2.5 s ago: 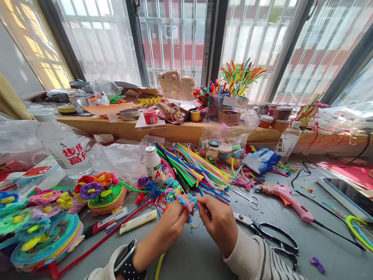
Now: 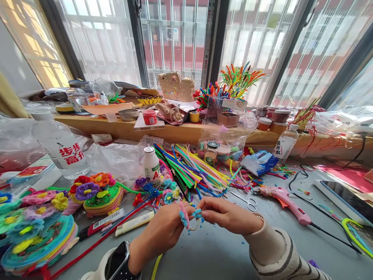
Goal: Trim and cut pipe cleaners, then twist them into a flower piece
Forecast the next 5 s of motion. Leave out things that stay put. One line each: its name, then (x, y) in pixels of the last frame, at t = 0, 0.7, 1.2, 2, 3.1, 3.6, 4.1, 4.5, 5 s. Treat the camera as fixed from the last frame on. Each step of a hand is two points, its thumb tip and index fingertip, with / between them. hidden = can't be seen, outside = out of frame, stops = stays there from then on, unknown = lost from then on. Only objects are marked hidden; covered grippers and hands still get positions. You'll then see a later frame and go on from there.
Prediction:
bunch of light blue pipe cleaners: (195, 213) (199, 217) (193, 211) (189, 215) (192, 211) (192, 220) (193, 205) (192, 211) (190, 217)
left hand: (191, 218)/(194, 224) (187, 220)/(197, 227) (187, 212)/(189, 220) (191, 211)/(174, 226) (187, 213)/(188, 218) (193, 215)/(182, 233) (191, 212)/(191, 201) (188, 213)/(190, 219) (192, 212)/(178, 234)
right hand: (200, 213)/(197, 218) (199, 214)/(196, 230) (193, 219)/(195, 217) (194, 213)/(200, 218) (197, 214)/(196, 215) (196, 219)/(197, 222) (200, 208)/(199, 211) (196, 214)/(197, 216) (197, 215)/(197, 220)

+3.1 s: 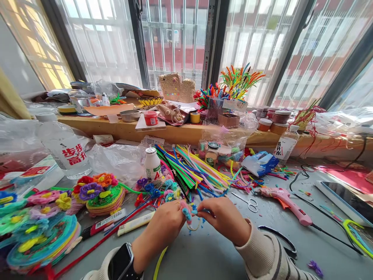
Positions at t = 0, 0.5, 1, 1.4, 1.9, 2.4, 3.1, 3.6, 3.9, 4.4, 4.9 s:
bunch of light blue pipe cleaners: (194, 211) (193, 220) (194, 206) (194, 211) (192, 217) (194, 209) (194, 211) (194, 228) (195, 224) (193, 223) (191, 229)
left hand: (189, 213)/(190, 218) (195, 215)/(184, 233) (192, 212)/(193, 201) (190, 213)/(191, 219) (194, 211)/(181, 233) (190, 213)/(201, 205) (188, 220)/(192, 223) (195, 230)/(186, 243) (197, 231)/(194, 238) (195, 226)/(196, 243) (190, 232)/(178, 252)
right hand: (199, 214)/(198, 215) (198, 219)/(199, 222) (202, 208)/(201, 211) (198, 214)/(199, 216) (199, 214)/(199, 220) (198, 211)/(197, 215) (198, 216)/(198, 219) (198, 228)/(197, 229) (198, 228)/(198, 226) (196, 224)/(198, 224) (194, 231)/(193, 232)

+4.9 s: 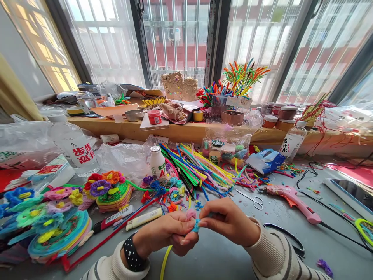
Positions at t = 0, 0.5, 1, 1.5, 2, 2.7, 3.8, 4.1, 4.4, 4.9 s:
bunch of light blue pipe cleaners: (196, 225) (199, 204) (196, 206) (192, 204) (195, 210) (189, 207) (196, 213) (198, 207) (202, 201) (202, 200)
left hand: (195, 227)/(184, 246) (195, 200)/(193, 209) (188, 199)/(185, 205) (195, 200)/(194, 210) (201, 213)/(200, 217) (193, 197)/(186, 203) (198, 203)/(192, 207) (185, 191)/(185, 197) (186, 191)/(183, 195) (185, 190)/(184, 193)
right hand: (199, 226)/(199, 228) (206, 201)/(208, 212) (204, 206)/(208, 214) (196, 204)/(196, 216) (201, 198)/(204, 205) (197, 207)/(198, 217) (193, 218)/(197, 228) (197, 208)/(203, 219) (200, 200)/(206, 210) (201, 199)/(206, 211)

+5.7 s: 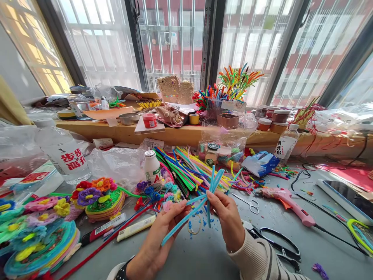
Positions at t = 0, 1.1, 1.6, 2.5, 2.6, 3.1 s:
bunch of light blue pipe cleaners: (207, 197) (210, 198) (208, 199) (203, 211) (198, 227) (191, 230)
left hand: (184, 203)/(185, 202) (187, 224)/(191, 225) (187, 222)/(183, 229) (186, 210)/(188, 211) (178, 201)/(184, 203) (195, 220)/(184, 224)
right hand: (208, 192)/(210, 207) (211, 195)/(220, 209) (209, 195)/(213, 210) (201, 212)/(209, 226) (196, 225)/(205, 238) (188, 238)/(197, 247)

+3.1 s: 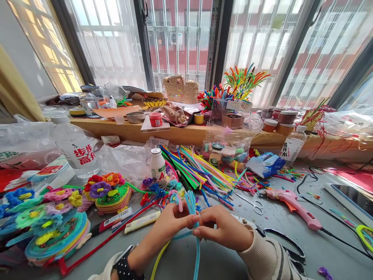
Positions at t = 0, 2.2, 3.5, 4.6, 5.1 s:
bunch of light blue pipe cleaners: (196, 226) (196, 226) (187, 204) (194, 218) (195, 218)
left hand: (200, 217)/(188, 221) (199, 225)/(198, 217) (189, 203)/(183, 200) (196, 209)/(188, 220) (192, 205)/(188, 213)
right hand: (192, 234)/(201, 243) (198, 216)/(197, 219) (205, 198)/(205, 202) (193, 222)/(195, 222) (194, 219)/(201, 223)

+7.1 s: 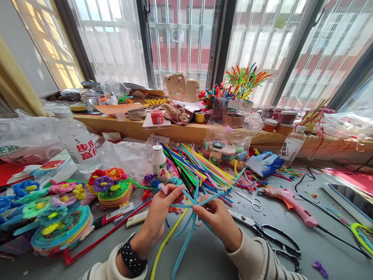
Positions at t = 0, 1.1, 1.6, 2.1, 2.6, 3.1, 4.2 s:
bunch of light blue pipe cleaners: (195, 207) (197, 209) (200, 223) (195, 208) (189, 198) (215, 169) (193, 198)
left hand: (183, 189)/(180, 192) (197, 202)/(188, 191) (203, 220)/(197, 200) (198, 203)/(189, 191) (190, 192)/(182, 188) (189, 192)/(186, 188) (189, 193)/(187, 187)
right hand: (193, 207)/(198, 215) (210, 186)/(203, 193) (204, 200)/(206, 206) (207, 191)/(203, 197) (202, 203)/(197, 202) (222, 180)/(220, 181) (199, 209)/(198, 210)

